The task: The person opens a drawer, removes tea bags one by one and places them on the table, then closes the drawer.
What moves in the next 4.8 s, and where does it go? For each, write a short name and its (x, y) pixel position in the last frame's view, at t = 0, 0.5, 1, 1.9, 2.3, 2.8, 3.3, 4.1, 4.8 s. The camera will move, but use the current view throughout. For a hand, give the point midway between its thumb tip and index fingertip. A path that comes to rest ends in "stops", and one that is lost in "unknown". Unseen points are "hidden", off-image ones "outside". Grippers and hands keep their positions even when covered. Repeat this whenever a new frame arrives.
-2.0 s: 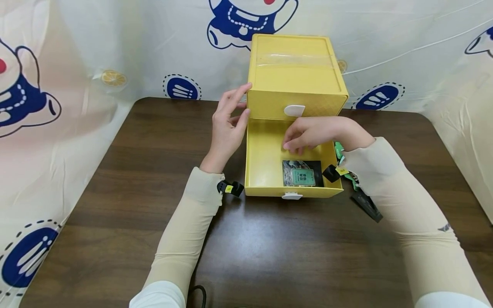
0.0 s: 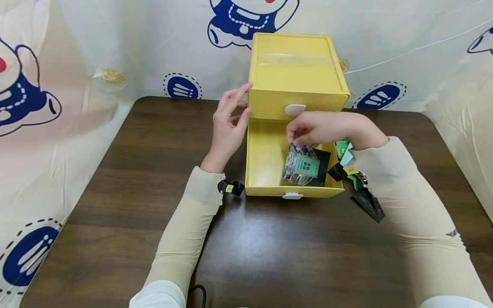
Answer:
yellow drawer with white handle: (290, 166) (290, 166) (290, 166) (290, 166) (290, 166) (290, 166) (292, 166) (292, 160) (283, 136)
black tea bag with green label: (307, 166) (334, 150) (380, 153) (391, 152) stops
right hand: (287, 145) (324, 124) (379, 130) (374, 141) (369, 138) (323, 167) (289, 198) (294, 187) (286, 141)

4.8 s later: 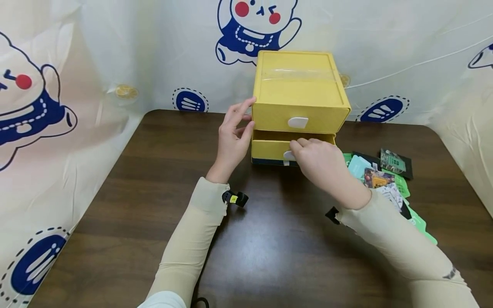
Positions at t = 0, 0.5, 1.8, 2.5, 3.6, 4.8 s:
dark blue drawer with pull tab: (277, 163) (277, 163) (283, 159) (289, 176) (290, 187) (290, 187)
right hand: (289, 153) (288, 143) (280, 171) (282, 206) (283, 223) (262, 169)

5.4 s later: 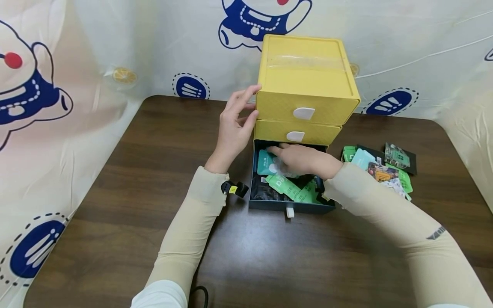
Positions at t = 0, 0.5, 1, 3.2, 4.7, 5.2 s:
teal Letea tea bag with white flower: (280, 165) (285, 179) (285, 180) (392, 164) (411, 169) (411, 169)
light green Letea tea bag: (290, 188) (290, 188) (290, 188) (290, 188) (290, 188) (301, 187)
right hand: (265, 161) (271, 166) (275, 162) (401, 155) (299, 155) (267, 174)

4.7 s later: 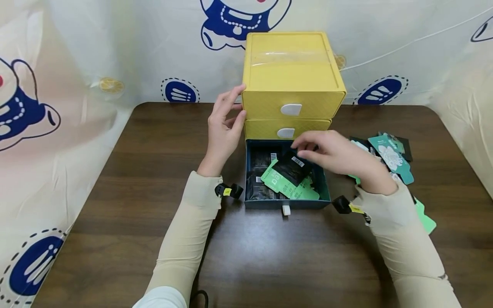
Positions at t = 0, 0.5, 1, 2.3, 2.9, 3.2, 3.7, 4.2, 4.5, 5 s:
light green Letea tea bag: (288, 184) (289, 186) (284, 185) (292, 171) (304, 155) (312, 146) (338, 135) (366, 137) (361, 145) (362, 150)
right hand: (290, 152) (260, 174) (257, 174) (285, 146) (308, 131) (321, 122) (356, 114) (383, 120) (375, 130) (377, 130)

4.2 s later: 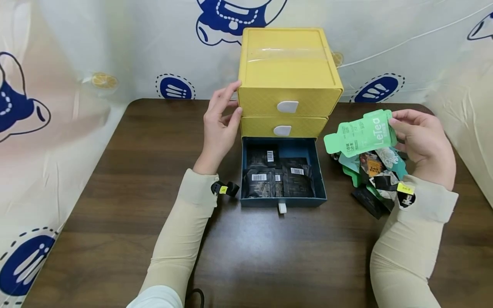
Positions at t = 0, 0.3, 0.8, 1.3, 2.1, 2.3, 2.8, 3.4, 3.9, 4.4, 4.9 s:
light green Letea tea bag: (363, 134) (358, 143) (358, 148) stops
black tea bag with barcode: (260, 184) (260, 184) (260, 184) (260, 184) (260, 184) (260, 184) (260, 184) (260, 184) (260, 183) (261, 182) (269, 171)
right hand: (379, 117) (372, 127) (374, 128) (343, 119) (274, 139) (268, 146) (257, 163) (254, 166) (250, 167) (252, 165) (266, 151)

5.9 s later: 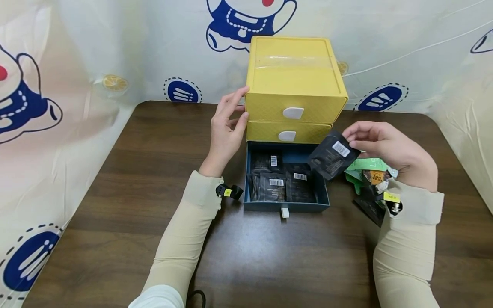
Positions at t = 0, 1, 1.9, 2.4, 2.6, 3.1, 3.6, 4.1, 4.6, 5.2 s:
black tea bag with barcode: (334, 156) hidden (385, 160) (385, 160) (385, 160) (385, 160) (385, 160) (385, 160) (385, 160) hidden
black tea bag with barcode: (300, 185) (300, 185) (300, 185) (300, 185) (300, 185) (300, 185) (301, 188) (301, 189) (302, 187) (316, 166)

